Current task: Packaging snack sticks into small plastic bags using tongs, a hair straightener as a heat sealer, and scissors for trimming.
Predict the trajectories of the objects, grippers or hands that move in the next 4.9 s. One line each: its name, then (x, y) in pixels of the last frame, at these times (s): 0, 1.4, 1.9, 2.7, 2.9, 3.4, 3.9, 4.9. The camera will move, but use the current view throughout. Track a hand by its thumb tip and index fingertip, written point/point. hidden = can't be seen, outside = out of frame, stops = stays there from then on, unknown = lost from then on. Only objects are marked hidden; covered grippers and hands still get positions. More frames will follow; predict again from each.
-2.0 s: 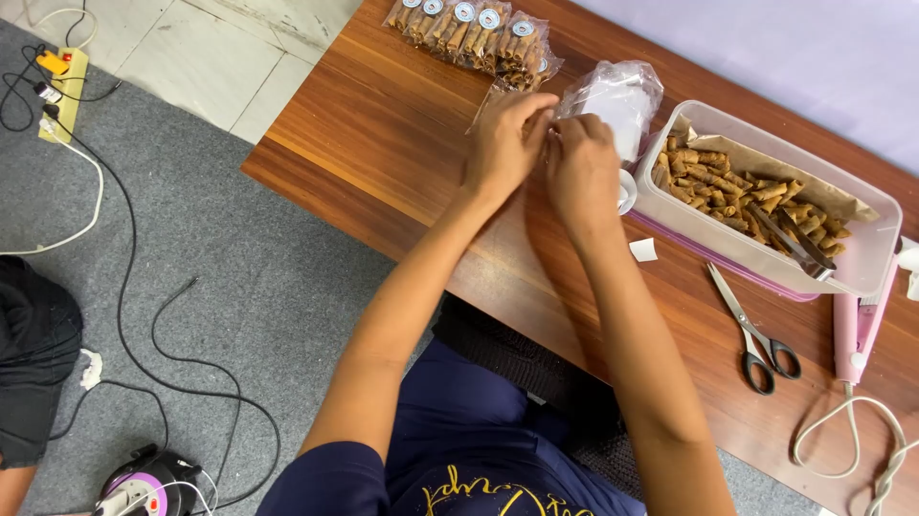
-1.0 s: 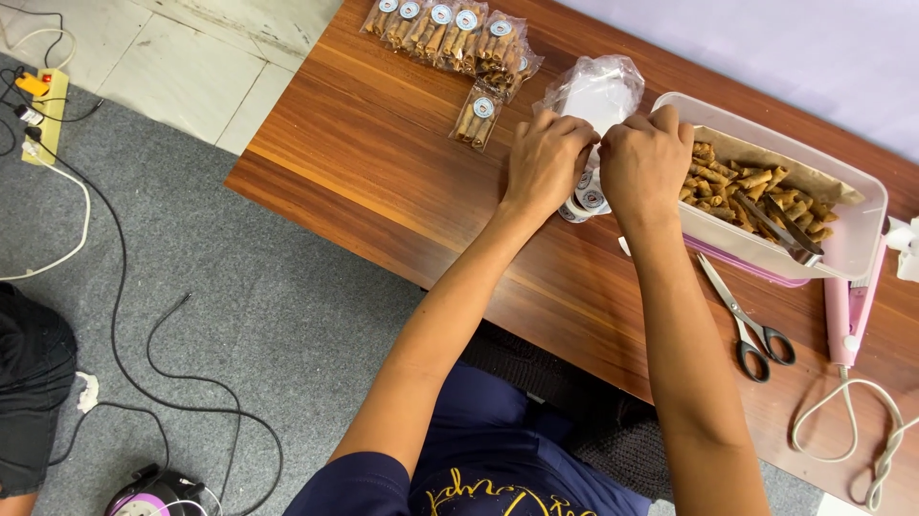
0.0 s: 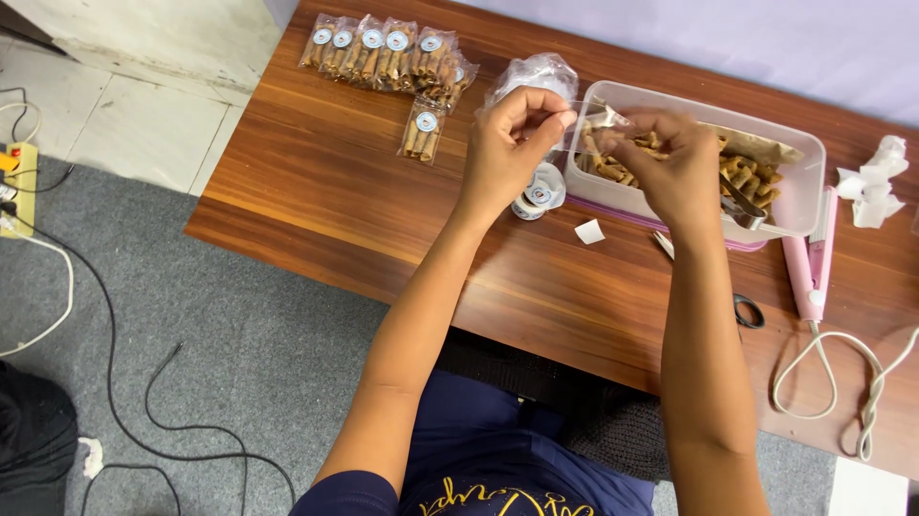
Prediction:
small clear plastic bag: (592, 126) (655, 180) (637, 156) (630, 150) (627, 144) (626, 142) (624, 144) (630, 151)
metal tongs: (738, 201) (738, 201) (738, 201) (743, 165) (757, 160) (690, 142) (741, 155) (702, 162)
rolled snack stick: hidden hidden hidden hidden hidden hidden (674, 144) (629, 156)
left hand: (569, 119)/(565, 113) (626, 173)/(626, 169) (598, 148)/(599, 153) (594, 145)/(596, 145) (591, 139)/(592, 140) (588, 138)/(589, 138) (586, 140)/(587, 137) (592, 148)/(595, 142)
right hand: (602, 139)/(609, 128) (703, 163)/(687, 188) (735, 203)/(780, 174) (761, 165)/(811, 138) (802, 155)/(830, 146) (716, 141)/(730, 128) (786, 153)/(803, 135) (761, 156)/(774, 140)

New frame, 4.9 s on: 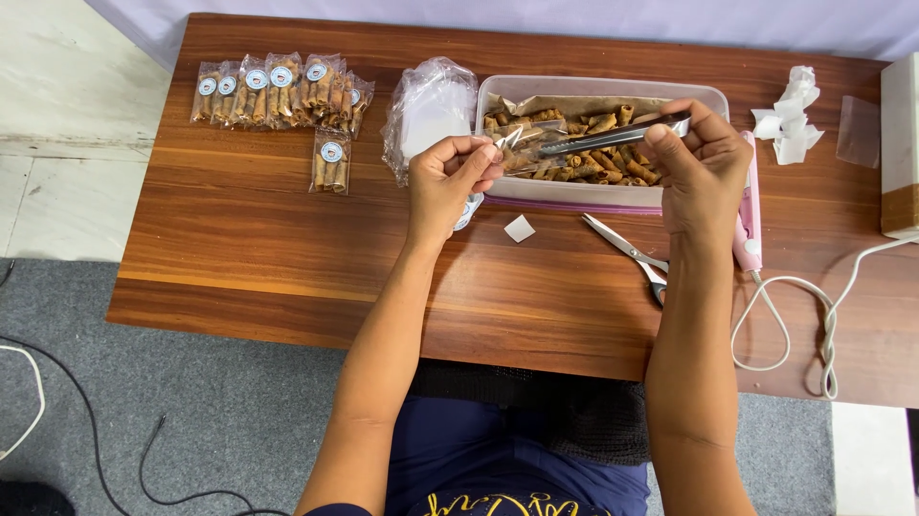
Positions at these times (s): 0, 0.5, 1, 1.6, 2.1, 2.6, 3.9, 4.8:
metal tongs: (610, 138) (587, 145) (594, 142) (658, 122) (636, 131) (631, 126) (660, 129) (603, 137)
rolled snack stick: (527, 152) (502, 161) (503, 160) (491, 158) (490, 157) (490, 157) (489, 158) hidden
rolled snack stick: hidden hidden hidden hidden hidden hidden (571, 133) (522, 148)
right hand: (649, 128)/(660, 108) (625, 134)/(642, 115) (634, 134)/(653, 113) (694, 118)/(705, 106) (664, 123)/(671, 115) (656, 118)/(664, 113) (701, 115)/(713, 108) (643, 123)/(654, 113)

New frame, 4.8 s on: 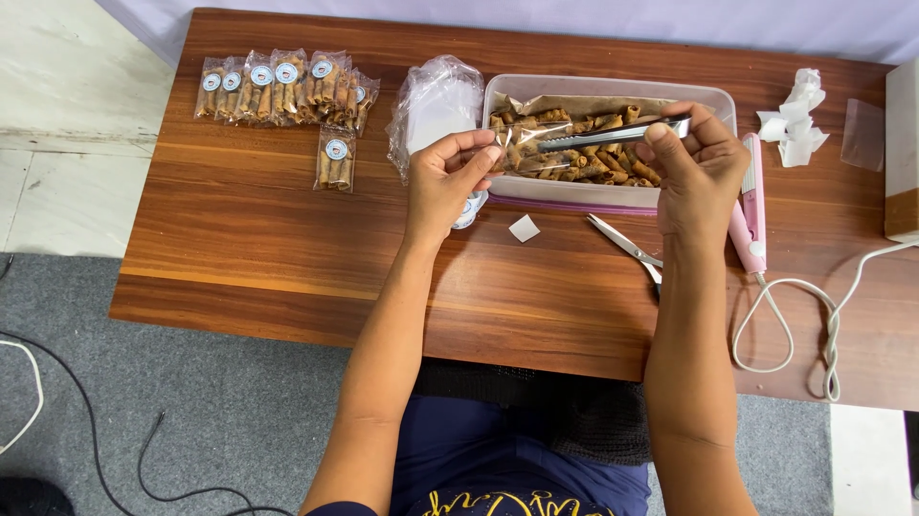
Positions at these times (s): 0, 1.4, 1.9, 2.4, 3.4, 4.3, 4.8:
small clear plastic bag: (530, 145) (532, 147) (513, 129) stops
metal tongs: (610, 136) (596, 137) (649, 122) (594, 136) (607, 130) (635, 127) (629, 141)
rolled snack stick: (528, 146) (509, 149) hidden hidden hidden hidden hidden
left hand: (495, 152)/(495, 138) (499, 153)/(494, 135) (477, 140)/(474, 124) stops
right hand: (651, 123)/(662, 112) (636, 126)/(652, 111) (685, 117)/(698, 105) (619, 132)/(627, 120) (626, 123)/(635, 111) (658, 122)/(669, 109) (647, 134)/(656, 127)

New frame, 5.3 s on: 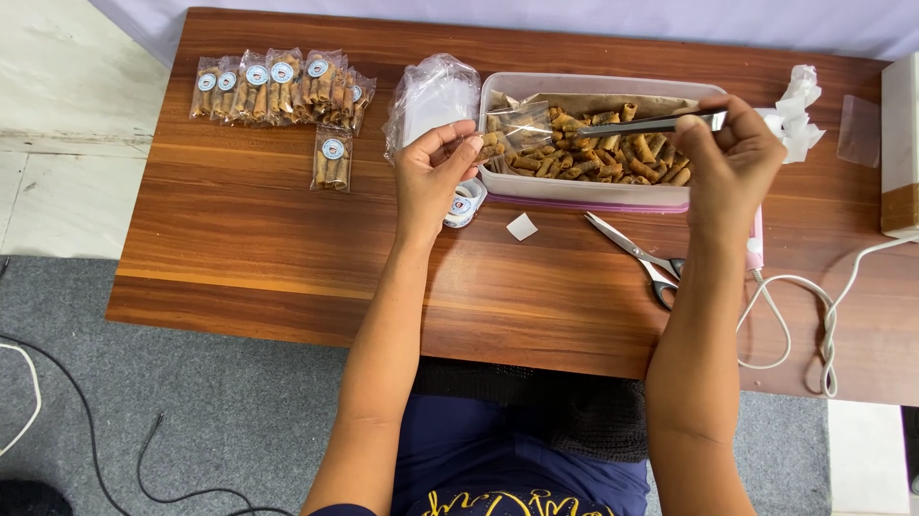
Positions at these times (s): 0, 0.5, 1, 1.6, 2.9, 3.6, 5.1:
small clear plastic bag: (515, 133) (523, 141) (531, 154) (533, 160) (523, 150) (515, 136) (516, 138)
metal tongs: (646, 125) (651, 130) (621, 138) (600, 139) (597, 137) (669, 115) (677, 115)
rolled snack stick: (567, 126) (564, 135) (538, 147) (518, 155) (511, 148) hidden hidden
left hand: (478, 142)/(475, 125) (485, 147)/(484, 131) (498, 160)/(498, 140) (506, 167)/(506, 145) (499, 157)/(501, 139) (487, 153)/(485, 131) (494, 155)/(489, 132)
right hand: (681, 121)/(693, 104) (691, 116)/(702, 103) (660, 123)/(670, 111) (643, 123)/(654, 110) (639, 125)/(651, 111) (701, 112)/(717, 99) (718, 104)/(730, 104)

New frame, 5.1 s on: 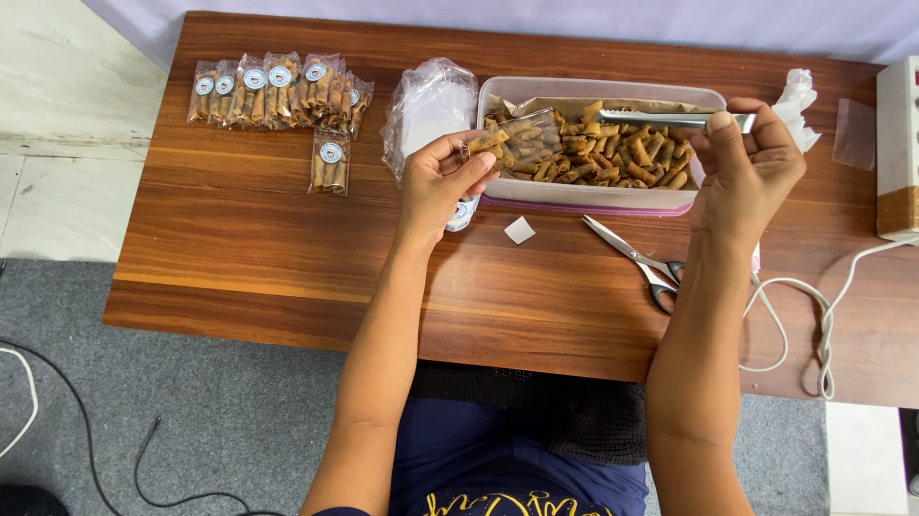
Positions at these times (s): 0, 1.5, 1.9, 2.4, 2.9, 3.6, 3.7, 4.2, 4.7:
metal tongs: (673, 119) (593, 138) (598, 143) (597, 142) (678, 119) (637, 131) (640, 132) (668, 122) (645, 126)
rolled snack stick: (590, 115) (512, 144) stops
rolled snack stick: hidden hidden hidden hidden hidden hidden hidden (591, 112) (566, 116)
right hand: (714, 108)/(726, 108) (637, 129)/(650, 120) (637, 130)/(653, 118) (636, 130)/(651, 121) (723, 111)/(729, 110) (650, 142)/(660, 122) (653, 138)/(663, 121) (709, 114)/(722, 110) (687, 119)/(697, 114)

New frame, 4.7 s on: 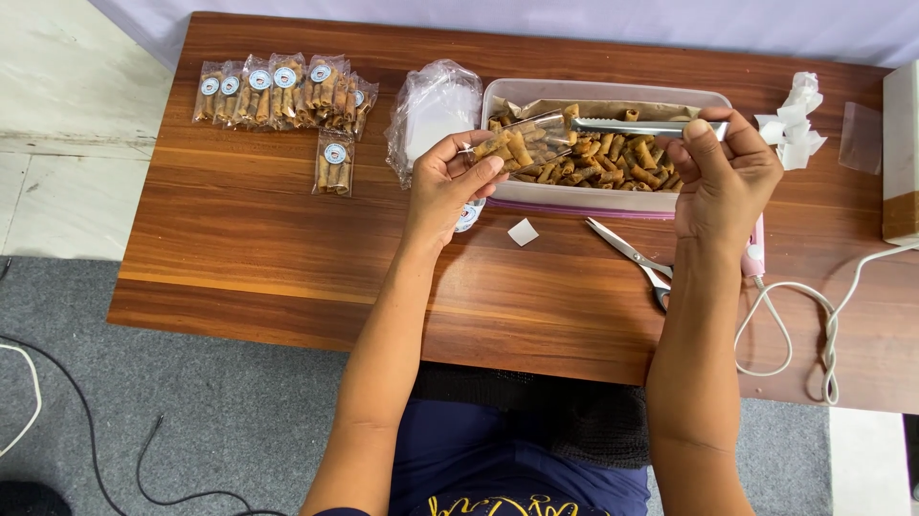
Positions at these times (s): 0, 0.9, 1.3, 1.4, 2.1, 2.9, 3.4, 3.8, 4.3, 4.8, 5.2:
small clear plastic bag: (523, 143) (522, 145) (521, 144) (521, 146) (528, 156) (527, 154) (528, 149) (521, 143) (537, 150) (574, 196) (578, 234)
metal tongs: (649, 128) (646, 129) (638, 133) (635, 136) (633, 144) (628, 142) (663, 133) (652, 135) (620, 150) stops
rolled snack stick: (570, 118) (568, 122) (562, 128) (557, 132) (550, 148) (540, 151) hidden hidden hidden hidden hidden
left hand: (498, 163)/(491, 137) (500, 165)/(493, 138) (500, 165)/(493, 138) (500, 165)/(493, 137) (506, 172)/(505, 143) (504, 170)/(503, 143) (502, 170)/(497, 144) (495, 164)/(489, 142) (517, 180)/(517, 147) (563, 225)/(561, 199) (586, 260)/(584, 227)
right hand: (691, 121)/(702, 116) (685, 123)/(694, 119) (680, 125)/(687, 120) (677, 126)/(684, 120) (673, 128)/(680, 122) (671, 131)/(681, 121) (714, 122)/(725, 117) (672, 134)/(695, 136) (617, 171)/(648, 153) (603, 210)/(617, 176) (582, 233)/(589, 214)

